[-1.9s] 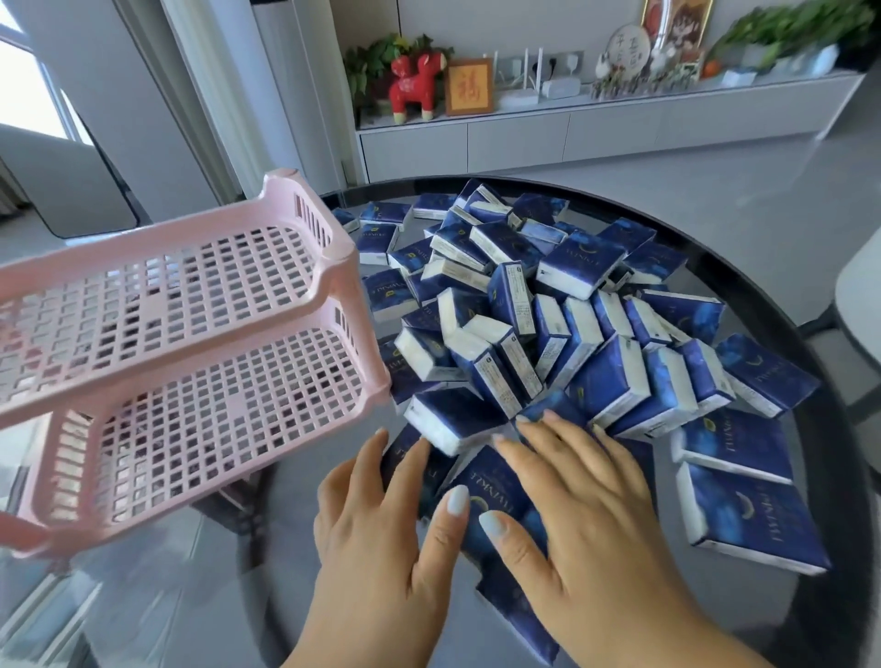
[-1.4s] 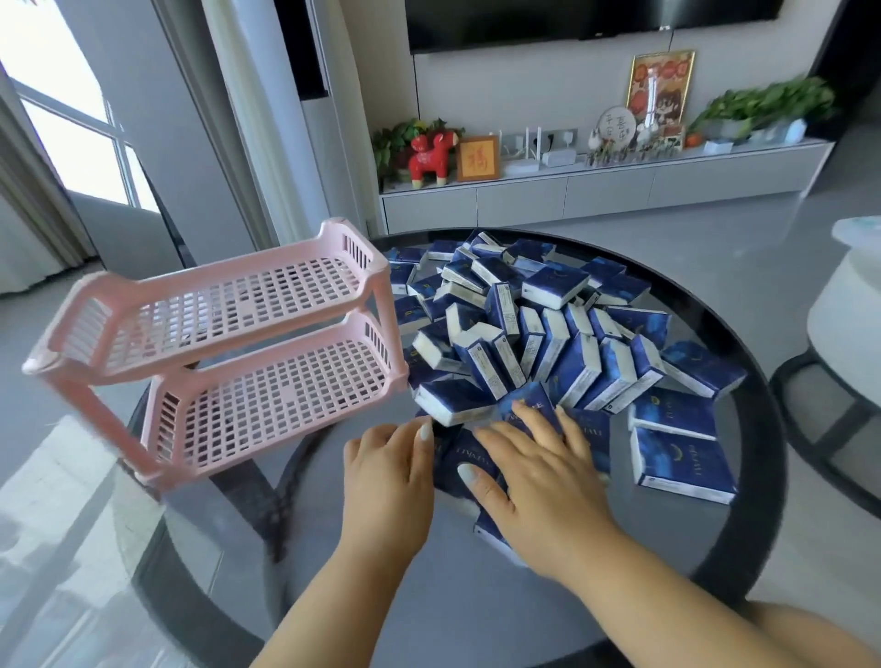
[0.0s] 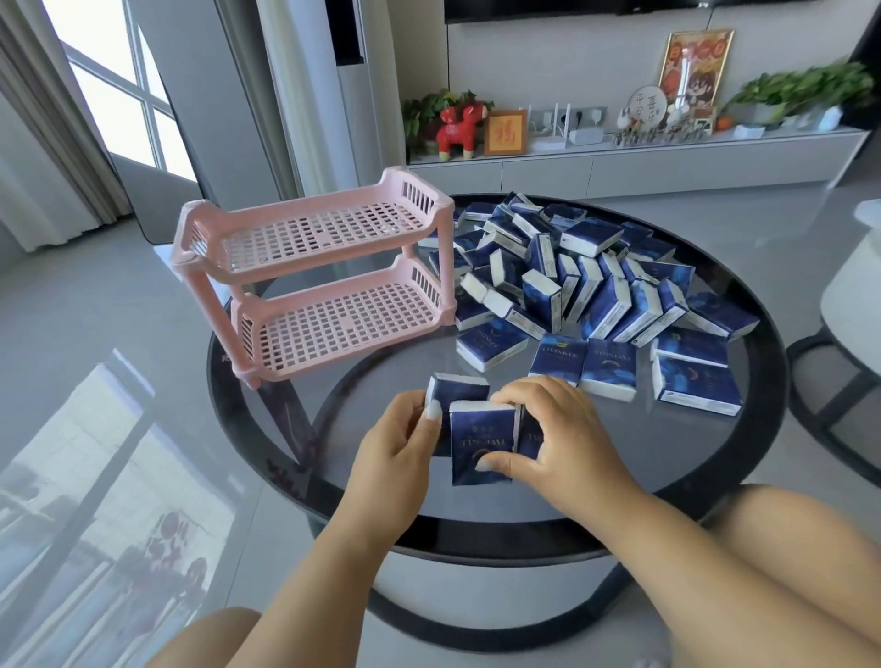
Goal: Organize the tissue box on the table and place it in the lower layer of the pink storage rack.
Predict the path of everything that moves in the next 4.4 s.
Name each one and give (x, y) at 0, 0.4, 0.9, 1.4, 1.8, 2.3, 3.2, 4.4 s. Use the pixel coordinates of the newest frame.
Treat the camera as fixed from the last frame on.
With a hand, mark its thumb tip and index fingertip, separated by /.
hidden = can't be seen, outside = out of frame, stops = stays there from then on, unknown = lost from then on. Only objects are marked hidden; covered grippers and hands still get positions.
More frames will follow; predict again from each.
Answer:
blue tissue pack: (456, 395) (445, 388) (420, 384) (439, 388) (432, 380) (377, 299) (388, 261) (383, 260)
blue tissue pack: (482, 441) (468, 425) (446, 419) (456, 408) (438, 400) (382, 312) (393, 268) (389, 265)
blue tissue pack: (530, 434) (530, 434) (519, 443) (482, 431) (451, 422) (392, 342) (399, 286) (396, 283)
left hand: (437, 398)/(452, 405) (460, 423)/(440, 398) (437, 417)/(412, 389) (481, 456)/(439, 387) (477, 443)/(436, 388) (409, 363)/(374, 317) (415, 299)/(377, 271) (396, 278)/(360, 282)
right hand: (475, 460)/(493, 398) (505, 409)/(520, 373) (489, 430)/(523, 409) (490, 419)/(490, 359) (459, 407)/(439, 365) (433, 315)/(414, 311) (406, 338)/(414, 316) (412, 341)/(421, 328)

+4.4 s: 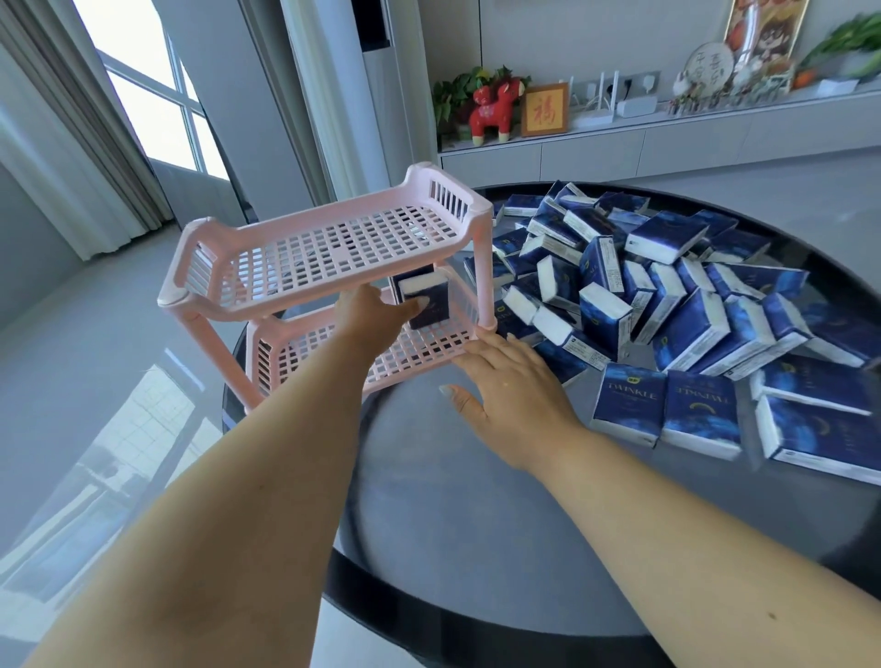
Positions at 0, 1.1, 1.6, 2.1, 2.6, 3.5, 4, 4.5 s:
blue tissue pack: (606, 318) (606, 318) (607, 302) (562, 320) (480, 424) (486, 436) (446, 410) (456, 400)
blue tissue pack: (629, 404) (629, 404) (629, 404) hidden hidden (526, 451) (486, 431) (490, 426)
blue tissue pack: (585, 351) (585, 351) (585, 351) (585, 351) (585, 351) (585, 351) (570, 344) (563, 369)
left hand: (426, 295)/(386, 298) (429, 289)/(367, 288) (420, 311)/(381, 295) (478, 402)/(471, 385) (479, 440)/(478, 428) (505, 437)/(485, 389) (483, 440)/(438, 386) (482, 436)/(442, 394)
right hand: (446, 380)/(456, 356) (453, 368)/(462, 361) (533, 332)/(558, 299) (552, 327)/(568, 302) (589, 360)/(604, 343) (539, 380)/(531, 383) (553, 361)/(545, 365) (544, 380)/(573, 353)

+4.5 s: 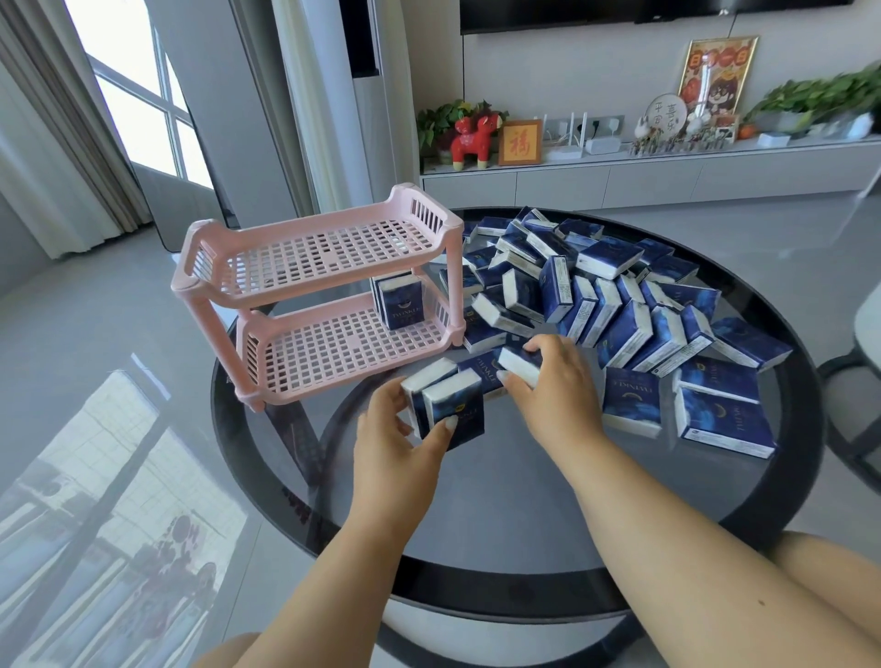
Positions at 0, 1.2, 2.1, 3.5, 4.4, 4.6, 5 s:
blue tissue pack: (427, 386) (432, 377) (390, 285) (403, 293) stops
blue tissue pack: (456, 408) (447, 393) (398, 299) (408, 303) stops
blue tissue pack: (520, 365) (464, 417) (409, 325) (416, 324) stops
blue tissue pack: (485, 369) (485, 369) hidden hidden (474, 379) (473, 380) (463, 395)
left hand: (448, 415)/(415, 379) (460, 435)/(431, 381) (411, 335)/(374, 300) (419, 332)/(374, 289) (411, 323)/(366, 296) (422, 353)/(405, 350) (439, 385)/(439, 396)
right hand: (504, 374)/(529, 351) (481, 392)/(464, 349) (441, 340)/(439, 325) (447, 357)/(453, 363) (471, 362)/(506, 348) (458, 375)/(502, 366) (462, 371)/(488, 373)

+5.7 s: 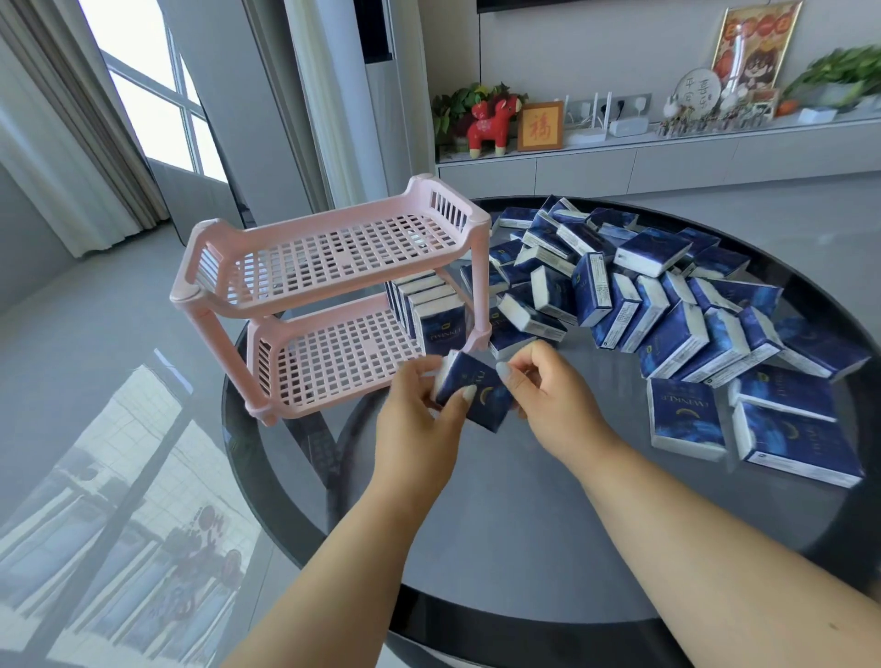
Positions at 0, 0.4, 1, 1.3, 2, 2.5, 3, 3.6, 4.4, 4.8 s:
blue tissue pack: (475, 390) (440, 323) (443, 331) (446, 331) (444, 328) (441, 327) (439, 331) stops
left hand: (468, 384)/(448, 367) (439, 317)/(434, 296) (433, 342)/(427, 311) (423, 329)/(423, 314) (427, 337)/(413, 328) (421, 347)/(409, 341) (437, 344)/(401, 336) (538, 368)/(523, 348) (575, 336)/(571, 360) (616, 296)/(601, 274)
right hand: (496, 364)/(508, 377) (500, 359)/(505, 386) (494, 364)/(495, 390) (495, 364)/(496, 392) (445, 361)/(496, 297) (433, 355)/(463, 290) (436, 361)/(466, 296) (637, 290)/(646, 274) (613, 349)/(594, 346) (634, 321)/(637, 299)

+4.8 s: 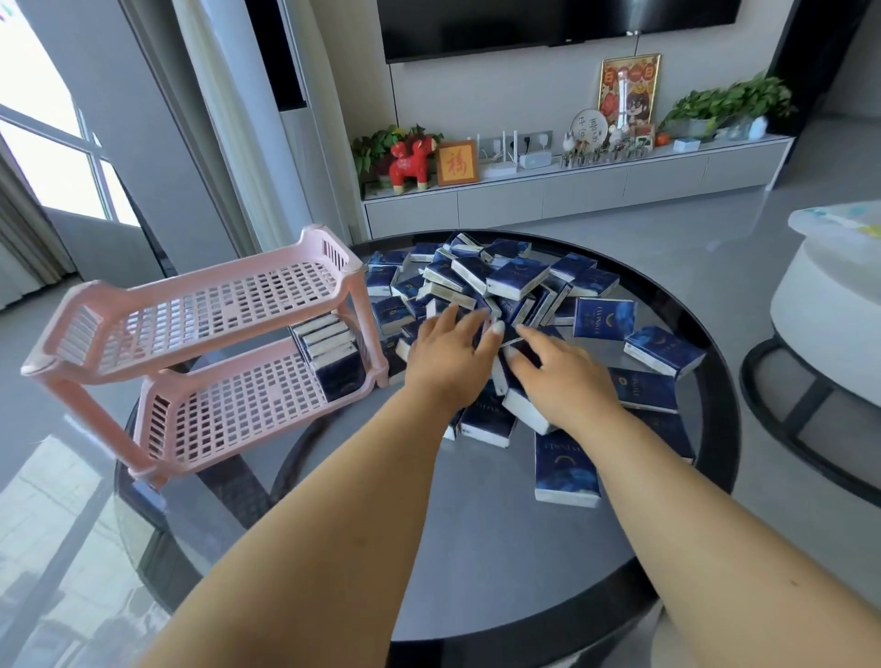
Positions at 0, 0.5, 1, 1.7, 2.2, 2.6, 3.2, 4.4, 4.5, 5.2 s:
blue tissue pack: hidden hidden (330, 488) (343, 550) (323, 557) (272, 552) (242, 561) (242, 580) (212, 577) (197, 445)
blue tissue pack: (527, 409) (508, 464) (474, 503) (484, 459) (368, 576) (322, 573) (290, 579) (276, 571) (250, 567) (224, 447)
blue tissue pack: hidden hidden (414, 463) (399, 470) (399, 470) (400, 453) (395, 494) (302, 592) (282, 589) (257, 471)
left hand: (494, 323)/(485, 304) (462, 382)/(453, 376) (333, 452)/(342, 447) (351, 519)/(329, 516) (334, 530)/(383, 534) (335, 549)/(310, 526) (320, 582)/(275, 526) (333, 614)/(293, 532) (316, 605)/(273, 530) (273, 483)/(230, 437)
right hand: (511, 345)/(517, 324) (467, 404)/(460, 363) (416, 437)/(403, 379) (487, 484)/(482, 443) (401, 619)/(369, 561) (391, 439)/(443, 426) (404, 486)/(402, 479) (298, 580)/(321, 504) (281, 562)/(306, 497) (313, 454)/(319, 499)

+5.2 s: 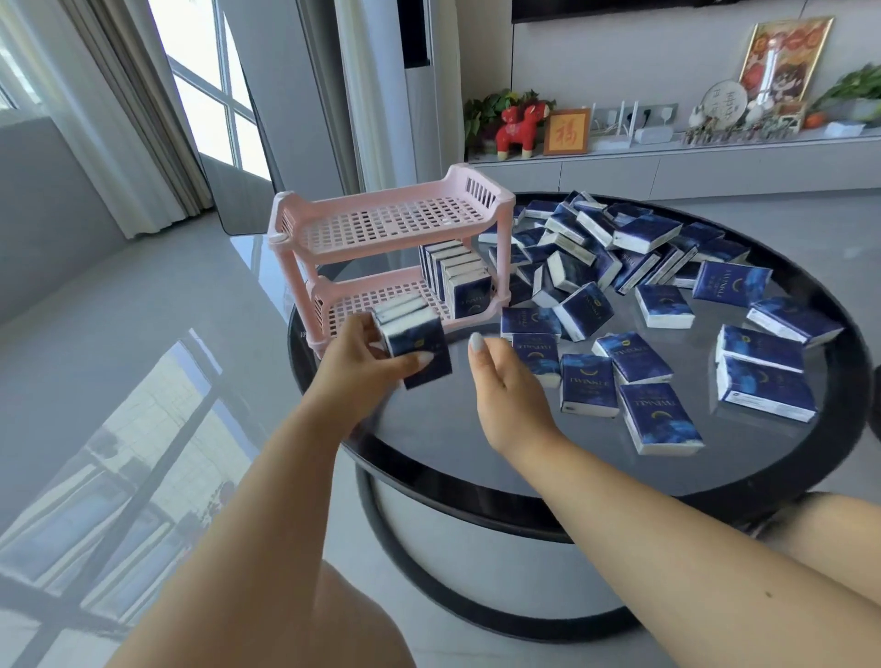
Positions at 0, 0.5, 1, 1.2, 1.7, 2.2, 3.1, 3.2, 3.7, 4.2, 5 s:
blue tissue pack: (398, 306) (394, 257) (408, 253) stops
blue tissue pack: (405, 318) (401, 267) (411, 261) stops
blue tissue pack: (418, 347) (409, 291) (415, 280) stops
blue tissue pack: (538, 358) (538, 358) (538, 358) (538, 358) (538, 358) (538, 358) (539, 351) (538, 362) (494, 411) (488, 413) (449, 395)
blue tissue pack: (659, 417) (659, 417) (659, 417) (659, 417) (659, 417) (659, 417) (647, 444) (641, 454) (638, 447) (634, 439) (487, 417)
blue tissue pack: (632, 358) (632, 358) (632, 358) (632, 358) (632, 358) (632, 358) (630, 348) (619, 354) (571, 382) (571, 382) (555, 380)
blue tissue pack: (588, 384) (588, 384) (588, 384) (588, 384) (588, 384) (588, 384) (589, 391) (585, 403) (563, 456) stops
left hand: (429, 359)/(393, 322) (419, 294)/(389, 277) (420, 285)/(398, 265) (426, 282)/(403, 267) (423, 285)/(407, 269) (420, 286)/(377, 260) (582, 359)/(557, 342) (573, 365)/(551, 348) (501, 414)/(474, 386) (496, 421)/(466, 394) (480, 420)/(476, 392)
right hand: (474, 334)/(474, 370) (437, 323)/(440, 345) (430, 329)/(441, 353) (431, 332)/(441, 353) (431, 331)/(441, 353) (432, 331)/(442, 354) (593, 362)/(612, 336) (589, 369)/(602, 339) (596, 377)/(612, 365) (637, 391)/(663, 406) (532, 387)/(570, 390)

